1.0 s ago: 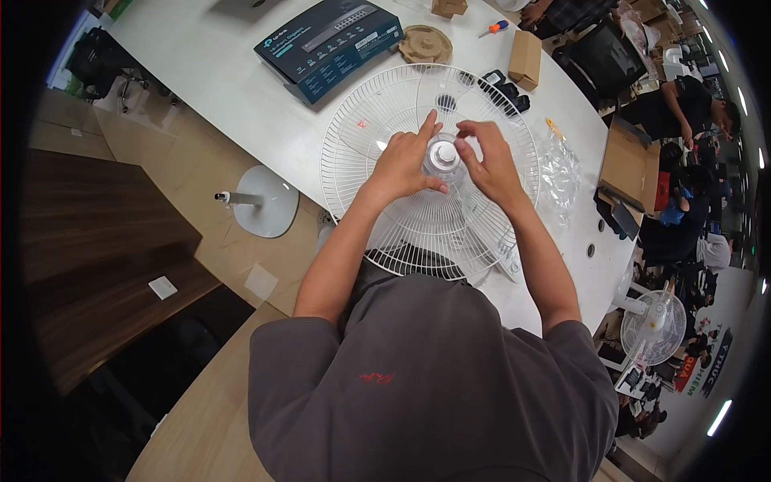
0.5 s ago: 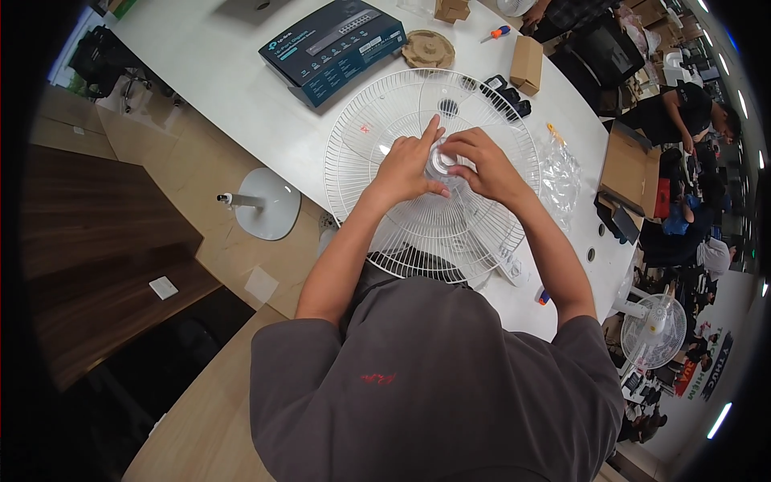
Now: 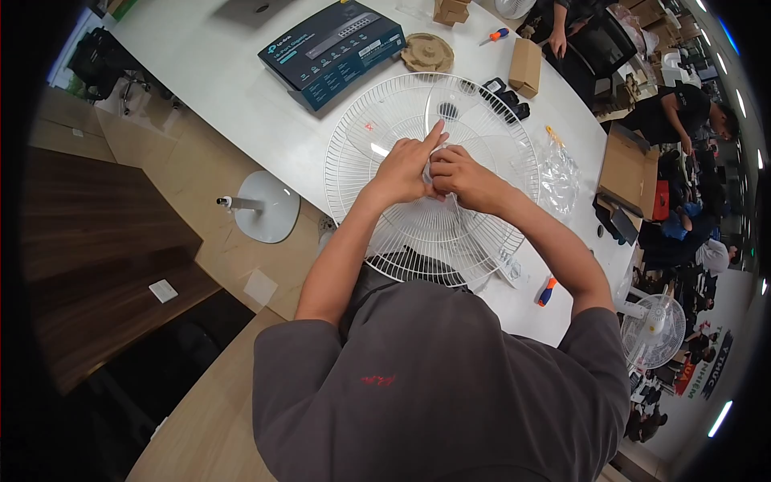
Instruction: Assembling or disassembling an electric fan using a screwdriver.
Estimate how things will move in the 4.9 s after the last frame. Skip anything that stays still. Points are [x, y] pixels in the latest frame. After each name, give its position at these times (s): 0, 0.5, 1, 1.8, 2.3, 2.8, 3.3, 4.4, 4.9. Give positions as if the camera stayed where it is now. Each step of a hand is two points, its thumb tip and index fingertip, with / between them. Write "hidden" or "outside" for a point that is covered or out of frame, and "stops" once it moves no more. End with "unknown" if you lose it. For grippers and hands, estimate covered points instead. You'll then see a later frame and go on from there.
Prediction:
right hand: [448, 190]/[442, 181] [450, 178]/[447, 157] [452, 171]/[449, 151] [443, 174]/[453, 158] [447, 178]/[452, 162] [439, 175]/[440, 156] [430, 177]/[442, 149] [433, 174]/[443, 150] [436, 170]/[437, 150]

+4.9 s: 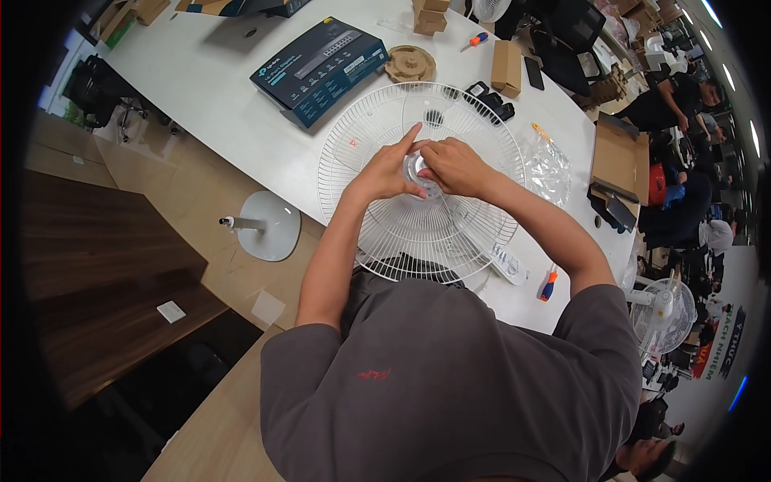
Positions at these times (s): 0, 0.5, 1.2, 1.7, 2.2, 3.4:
white fan head with wire grille and clear blades: [422, 182] [423, 181] [417, 185] [415, 183] [440, 141] [412, 131]
white fan blade cap nut: [425, 165] [429, 167] [417, 167] [414, 163] [455, 87] [440, 79]
left hand: [423, 202]/[420, 123] [426, 203]/[417, 124] [322, 199]/[295, 183] [330, 203]/[340, 183] [336, 130]/[356, 114] [287, 67]/[329, 67]
right hand: [423, 174]/[422, 155] [516, 152]/[517, 144] [457, 251]/[470, 215] [450, 235]/[462, 205] [473, 203]/[490, 166] [448, 219]/[450, 175]

